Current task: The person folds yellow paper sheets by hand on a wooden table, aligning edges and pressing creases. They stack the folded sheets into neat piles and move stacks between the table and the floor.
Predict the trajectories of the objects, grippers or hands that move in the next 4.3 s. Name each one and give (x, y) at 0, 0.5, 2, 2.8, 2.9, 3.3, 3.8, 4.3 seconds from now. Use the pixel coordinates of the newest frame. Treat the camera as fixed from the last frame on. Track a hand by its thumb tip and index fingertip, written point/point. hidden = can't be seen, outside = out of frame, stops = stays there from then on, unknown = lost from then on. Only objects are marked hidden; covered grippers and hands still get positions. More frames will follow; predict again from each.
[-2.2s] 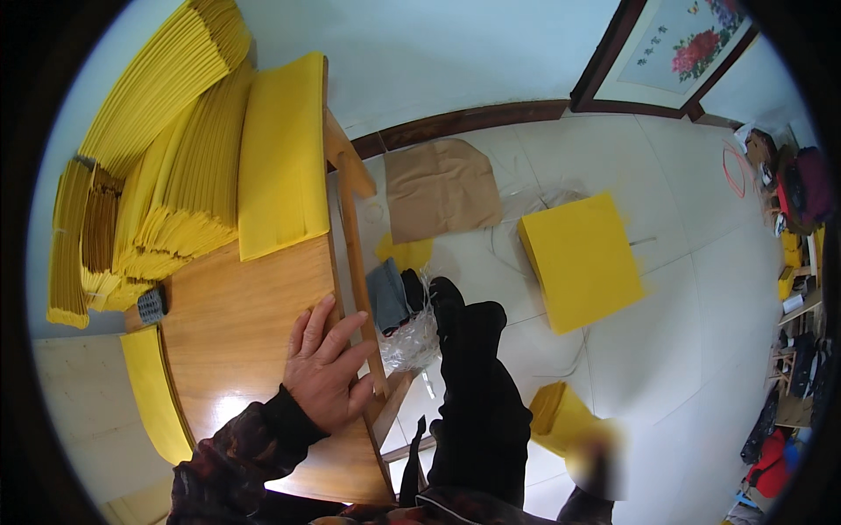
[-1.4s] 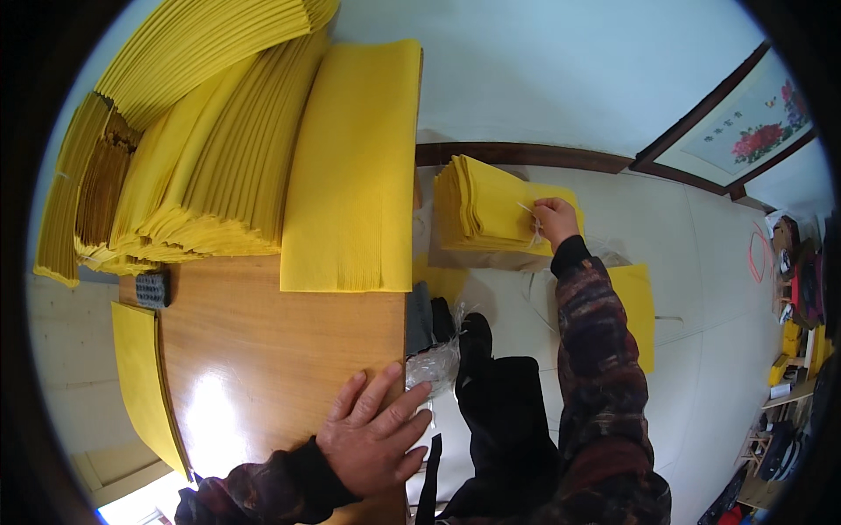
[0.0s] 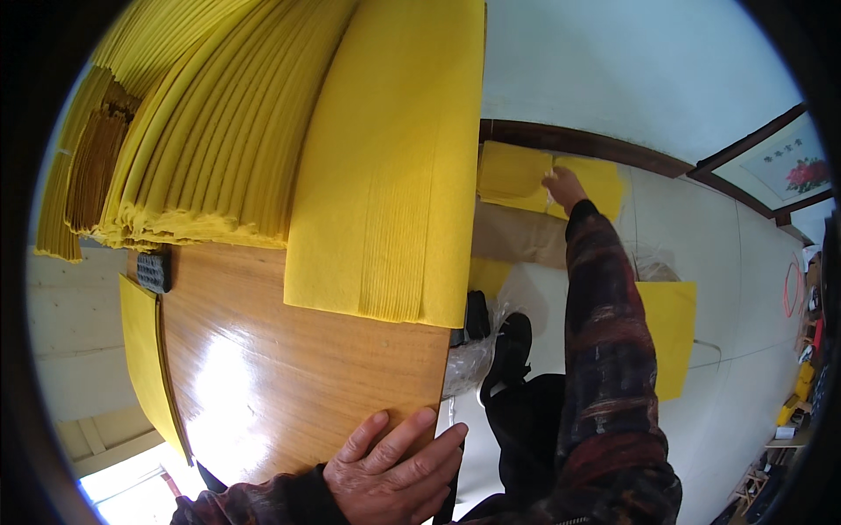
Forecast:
tied bundle of folded yellow paper: (548, 181) (565, 193) (565, 193) (565, 193) (565, 193) (565, 193) (565, 193) (548, 183)
left hand: (440, 484)/(453, 456) (440, 472)/(453, 445) (312, 501)/(301, 471) (314, 509)/(292, 467) (314, 507)/(293, 467) (301, 487)/(280, 458) (393, 463)/(387, 413) (393, 499)/(377, 451)
right hand: (544, 175)/(550, 169) (546, 296)/(547, 293) (392, 509)/(396, 501) (411, 494)/(415, 487) (420, 490)/(423, 482) (462, 496)/(465, 485) (563, 237)/(556, 231) (543, 181)/(542, 188)

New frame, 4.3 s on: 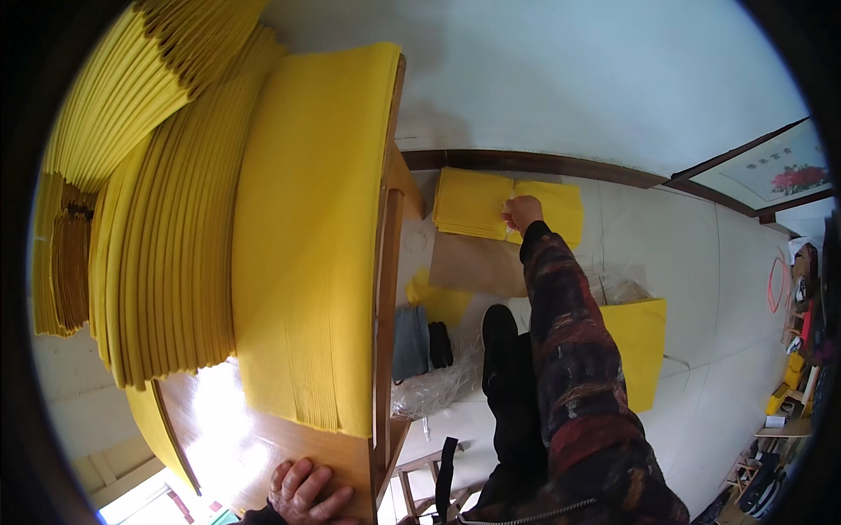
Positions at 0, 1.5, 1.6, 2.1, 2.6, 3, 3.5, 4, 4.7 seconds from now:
tied bundle of folded yellow paper: (46, 256) (46, 256) (46, 256) (46, 256) (46, 256) (46, 256) (46, 256) (72, 229) (55, 269)
left hand: (359, 522)/(341, 487) (357, 524)/(342, 491) (357, 524)/(342, 491) (355, 524)/(339, 491) (375, 510)/(371, 476) (392, 485)/(383, 453) (366, 474)/(384, 443) (319, 400)/(334, 396) (293, 407)/(308, 409)
right hand: (504, 203)/(503, 211) (509, 204)/(515, 208) (510, 202)/(515, 206) (502, 196)/(509, 199) (527, 196)/(528, 196) outside unknown

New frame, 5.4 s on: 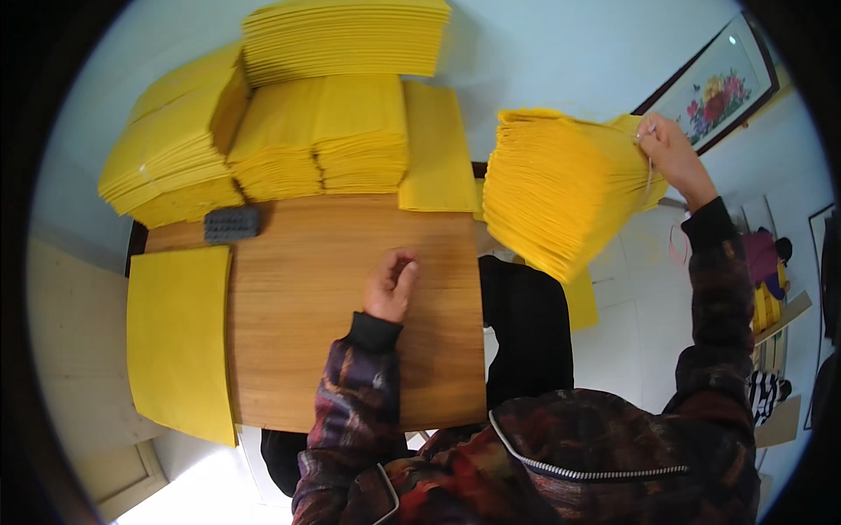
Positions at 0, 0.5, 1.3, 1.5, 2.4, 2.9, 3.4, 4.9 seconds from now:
tied bundle of folded yellow paper: (572, 186) (535, 213) (482, 216) (482, 218) (491, 201) (487, 203) (508, 196) (508, 196)
left hand: (414, 266)/(415, 259) (400, 292)/(406, 280) (401, 316)/(398, 296) (397, 319)/(394, 300) (397, 321)/(384, 306) (402, 318)/(393, 297) (423, 309)/(410, 293) (452, 261)/(450, 254)
right hand: (639, 135)/(645, 143) (548, 214)/(549, 215) (472, 244)/(474, 244) (468, 248)/(471, 247) (510, 225)/(514, 227) (508, 222)/(502, 235) (531, 231)/(527, 228) (180, 109)/(179, 109)

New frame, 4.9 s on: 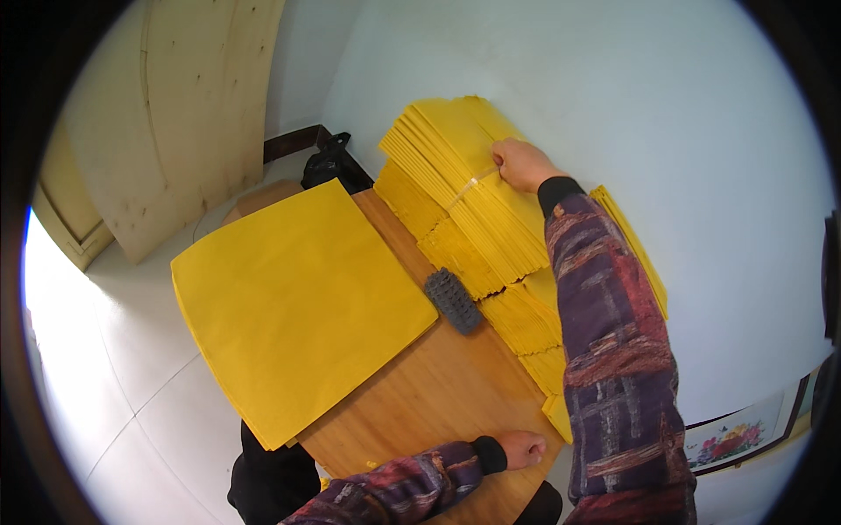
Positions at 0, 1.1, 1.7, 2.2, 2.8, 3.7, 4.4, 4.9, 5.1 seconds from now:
tied bundle of folded yellow paper: (470, 186) (681, 451) (561, 427) (520, 406) (520, 401) (515, 396) hidden hidden hidden
left hand: (537, 459)/(537, 453) (505, 447)/(512, 443) (491, 465)/(498, 454) (484, 476)/(494, 460) (486, 477)/(497, 461) (489, 478)/(498, 464) (511, 468)/(511, 456) (528, 466)/(528, 459) (527, 470)/(526, 463)
right hand: (503, 166)/(500, 163) (721, 413)/(719, 407) (572, 427)/(571, 422) (528, 401)/(526, 398) (521, 398)/(521, 396) (519, 395)/(519, 394) (633, 377)/(632, 377) (561, 168)/(556, 164) (526, 147)/(521, 140)

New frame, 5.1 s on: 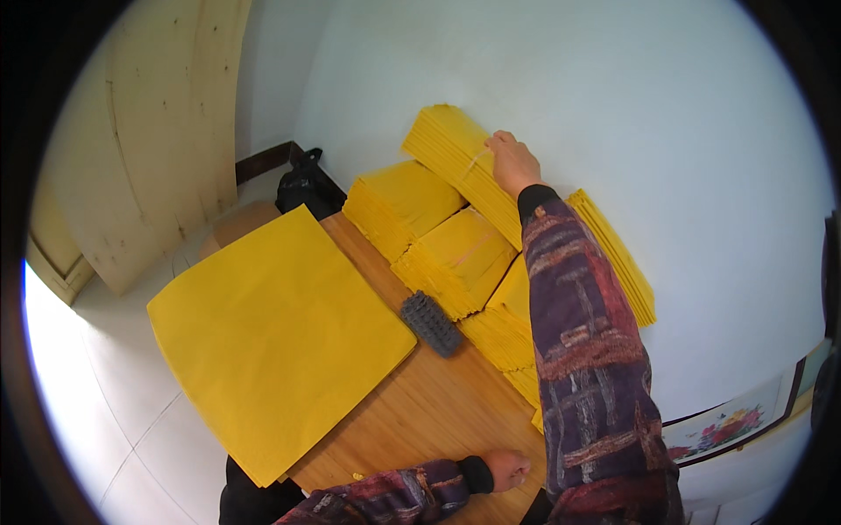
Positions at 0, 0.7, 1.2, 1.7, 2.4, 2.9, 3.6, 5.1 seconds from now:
tied bundle of folded yellow paper: (468, 164) (467, 169) (458, 147) (711, 349) (550, 447) (538, 434) (532, 427) (542, 442)
left hand: (522, 481)/(520, 474) (522, 483)/(523, 475) (516, 481)/(515, 474) (497, 468)/(503, 463) (479, 483)/(489, 468) (468, 487)/(483, 471) (464, 491)/(481, 473) (483, 483)/(489, 470)
right hand: (499, 155)/(494, 148) (487, 144)/(490, 144) (500, 105)/(505, 102) (751, 308)/(753, 308) (557, 446)/(558, 446) (543, 428)/(544, 428) (525, 417)/(526, 416) (560, 462)/(560, 460)

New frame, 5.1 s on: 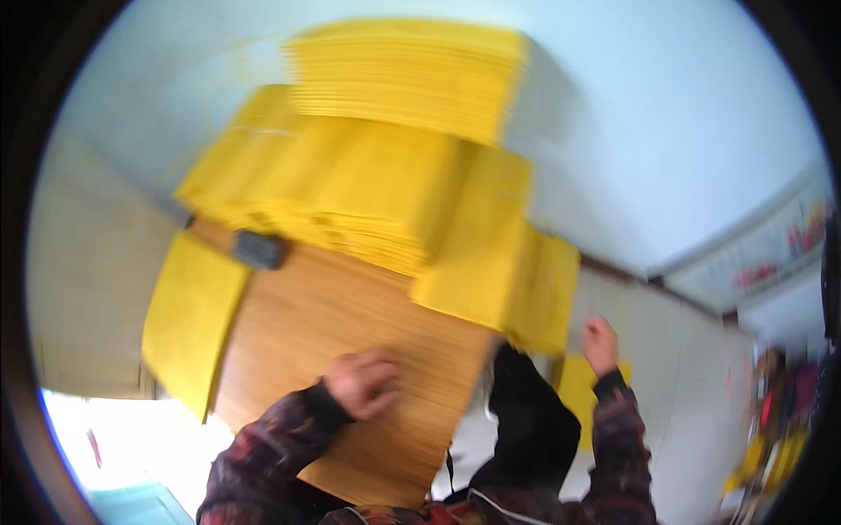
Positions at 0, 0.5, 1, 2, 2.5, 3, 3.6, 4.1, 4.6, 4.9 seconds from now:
tied bundle of folded yellow paper: (234, 151) (234, 151) (234, 151) (253, 153) (248, 156) (173, 163) (674, 303) (603, 290) (550, 251) (554, 252)
left hand: (393, 393)/(394, 376) (424, 382)/(423, 368) (458, 373)/(455, 366) (492, 340)/(505, 323) (478, 359)/(493, 339) (459, 382)/(473, 362) (396, 372)/(401, 361) (383, 388)/(387, 368) (374, 398)/(379, 373) (369, 402)/(376, 376)
right hand: (587, 328)/(587, 325) (381, 96)/(388, 87) (295, 125)/(304, 119) (278, 114)/(287, 109) (267, 114)/(279, 112) (192, 93)/(201, 96) (762, 123)/(762, 146) (633, 269)/(632, 278) (570, 234)/(569, 241) (574, 240)/(571, 246)

